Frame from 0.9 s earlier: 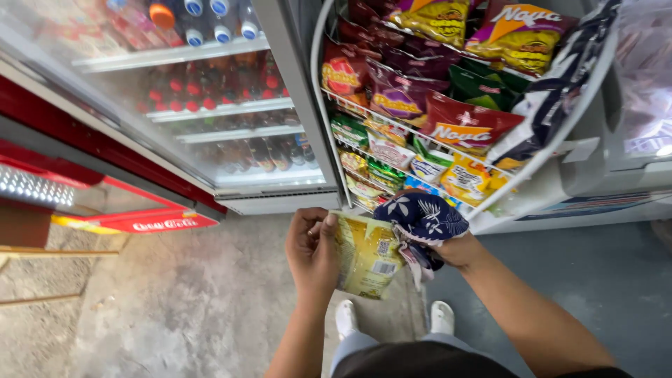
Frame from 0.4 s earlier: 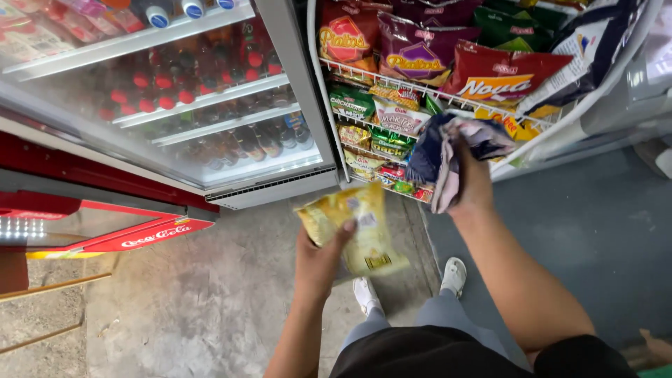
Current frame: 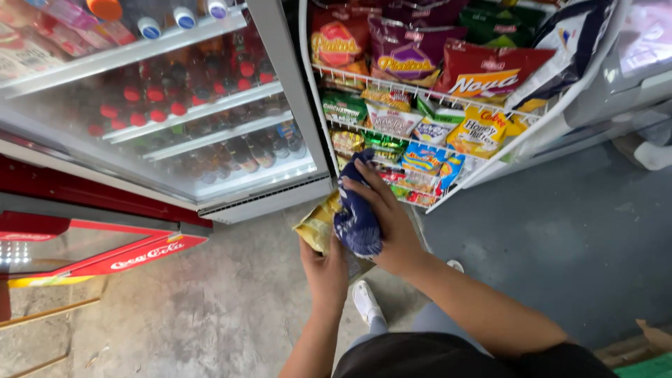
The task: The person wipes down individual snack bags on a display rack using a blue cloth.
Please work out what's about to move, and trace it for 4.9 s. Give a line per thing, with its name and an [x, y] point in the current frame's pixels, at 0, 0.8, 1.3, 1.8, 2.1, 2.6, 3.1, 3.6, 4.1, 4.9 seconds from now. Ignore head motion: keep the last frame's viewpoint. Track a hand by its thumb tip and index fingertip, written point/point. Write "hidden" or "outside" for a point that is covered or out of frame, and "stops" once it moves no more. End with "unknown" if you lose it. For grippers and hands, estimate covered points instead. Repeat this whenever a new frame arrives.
blue patterned cloth: [357, 210] [398, 239] [360, 256] [327, 235] [340, 231] [373, 231] [387, 214] [391, 215] [381, 210] [386, 213]
yellow Bread Pan snack bag: [323, 224] [347, 216] [326, 205] [292, 212] [306, 230] [344, 243] [381, 235] [364, 218] [363, 211] [372, 227]
left hand: [332, 226]/[319, 211] [346, 236]/[311, 213] [319, 231]/[338, 207] [295, 232]/[305, 209] [293, 234]/[302, 215] [335, 238]/[335, 229] [374, 224]/[376, 224] [360, 213]/[356, 214] [366, 223]/[351, 195] [370, 220]/[368, 215]
right hand: [343, 232]/[344, 184] [371, 247]/[380, 216] [352, 279]/[348, 241] [321, 267]/[307, 229] [330, 237]/[331, 199] [365, 226]/[370, 218] [378, 216]/[381, 209] [389, 203]/[378, 209] [371, 209]/[374, 204] [383, 218]/[380, 201]

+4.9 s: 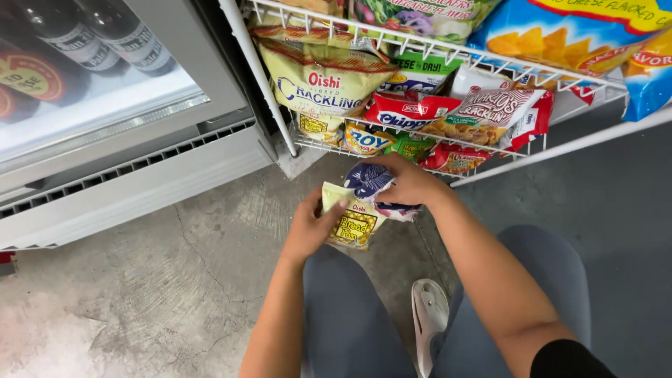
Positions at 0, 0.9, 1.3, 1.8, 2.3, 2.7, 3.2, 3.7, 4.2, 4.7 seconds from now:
blue patterned cloth: [375, 187] [398, 173] [352, 197] [332, 174] [329, 167] [332, 171] [324, 160] [329, 169] [428, 209] [449, 159]
yellow Bread Pan snack bag: [352, 218] [308, 203] [331, 161] [322, 127] [310, 128] [314, 130] [306, 134] [307, 136] [318, 146] [318, 146]
left hand: [346, 204]/[339, 194] [269, 191]/[269, 199] [310, 157]/[304, 146] [301, 135]/[296, 126] [305, 134]/[289, 132] [307, 138]/[290, 138] [307, 138]/[295, 142] [313, 144]/[291, 144] [331, 173]/[321, 163] [371, 230]/[371, 220]
right hand: [372, 198]/[360, 163] [386, 172]/[384, 157] [341, 191]/[342, 183] [325, 155]/[334, 143] [319, 152]/[323, 146] [322, 164]/[332, 147] [318, 159]/[337, 117] [324, 173]/[339, 126] [415, 199]/[410, 184] [476, 118]/[470, 115]

